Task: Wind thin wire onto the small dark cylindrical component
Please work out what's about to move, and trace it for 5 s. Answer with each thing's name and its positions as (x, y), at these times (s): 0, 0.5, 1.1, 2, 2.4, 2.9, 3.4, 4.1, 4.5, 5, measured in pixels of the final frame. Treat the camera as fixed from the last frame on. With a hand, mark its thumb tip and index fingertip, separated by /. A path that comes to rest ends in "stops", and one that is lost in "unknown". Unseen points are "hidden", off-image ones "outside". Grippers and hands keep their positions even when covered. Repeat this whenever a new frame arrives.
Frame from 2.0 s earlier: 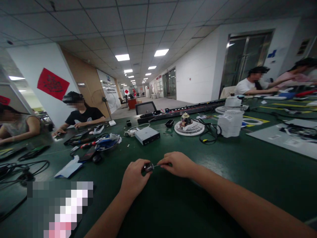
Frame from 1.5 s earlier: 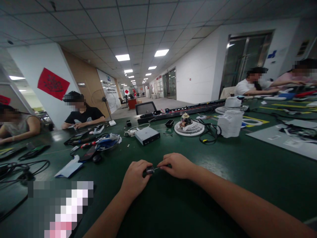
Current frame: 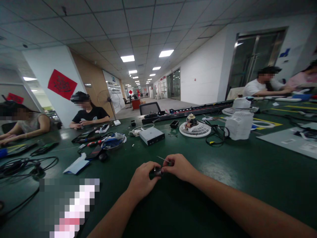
small screwdriver: (166, 161) (166, 167) (166, 170) (163, 165) (167, 162) (167, 161) (167, 164) (167, 167) stops
small round dark cap: (160, 172) (160, 172) (157, 170) (156, 169) (159, 170) (161, 172) (154, 168) (159, 171) stops
left hand: (159, 178)/(161, 170) (157, 177)/(158, 172) (148, 171)/(155, 166) (152, 173)/(153, 164) (156, 175)/(157, 168) (157, 177)/(160, 173) (151, 173)/(152, 167) (153, 175)/(156, 170) stops
right hand: (162, 171)/(164, 169) (163, 171)/(160, 169) (168, 172)/(165, 171) (164, 165)/(160, 166) (162, 168)/(159, 168) (161, 173)/(162, 168) (168, 165)/(163, 163) (169, 169)/(164, 169) stops

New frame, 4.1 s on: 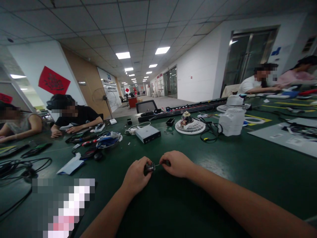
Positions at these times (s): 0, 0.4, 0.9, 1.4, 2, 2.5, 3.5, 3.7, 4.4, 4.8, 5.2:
small round dark cap: (154, 168) (153, 169) (153, 169) (153, 168) (162, 171) (159, 171) (154, 169) (156, 169) (155, 168) (154, 169) (157, 172)
left hand: (149, 172)/(152, 166) (149, 172)/(152, 166) (148, 172)/(151, 166) (149, 172)/(151, 166) (149, 172)/(151, 166) (149, 170)/(148, 164) (153, 174)/(153, 171) (153, 175)/(153, 174) (149, 173)/(150, 171) (150, 174)/(151, 172) (151, 175)/(152, 172)
right hand: (165, 165)/(160, 166) (164, 167)/(159, 167) (163, 167)/(159, 167) (163, 167)/(159, 167) (165, 164)/(164, 164) (160, 167)/(160, 167) (157, 170)/(158, 167) (157, 170)/(158, 167) (162, 165)/(159, 165) (162, 167)/(160, 167) (161, 170)/(159, 171)

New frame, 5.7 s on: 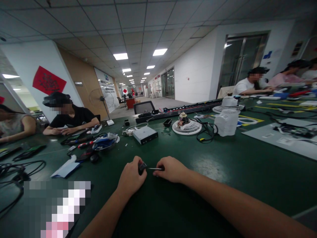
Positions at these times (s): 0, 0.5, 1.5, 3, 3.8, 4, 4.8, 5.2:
small dark cylindrical component: (142, 168) (145, 169) (149, 171) (146, 169) (141, 167) (149, 172) stops
small screwdriver: (158, 169) (159, 162) (160, 160) (160, 163) (158, 164) (157, 161) (159, 158) (157, 163)
small round dark cap: (156, 172) (157, 171) (153, 170) stops
left hand: (144, 169)/(143, 166) (146, 172)/(145, 165) (150, 175)/(148, 175) (146, 173)/(148, 169) (144, 168)/(143, 165) (151, 175)/(149, 169) (150, 173)/(148, 169) (152, 175)/(149, 172)
right hand: (155, 174)/(158, 172) (156, 174)/(156, 170) (153, 171)/(154, 170) (160, 166)/(156, 166) (157, 167)/(156, 167) (155, 165)/(152, 166) (155, 167)/(153, 165) (155, 171)/(155, 169)

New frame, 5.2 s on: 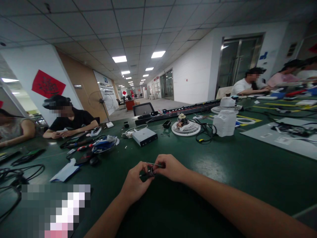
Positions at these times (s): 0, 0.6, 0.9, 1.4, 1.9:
small dark cylindrical component: (148, 172) (142, 168) (146, 170) (145, 172) (141, 169)
small round dark cap: (152, 171) (146, 166) (150, 170) (153, 173) hidden
left hand: (151, 177)/(148, 175) (145, 171)/(142, 170) (146, 175)/(145, 172) (145, 174)/(146, 172) (142, 171)/(141, 170)
right hand: (155, 173)/(154, 171) (160, 164)/(158, 165) (159, 167)/(156, 167) (161, 168)/(160, 169) (155, 174)/(154, 172)

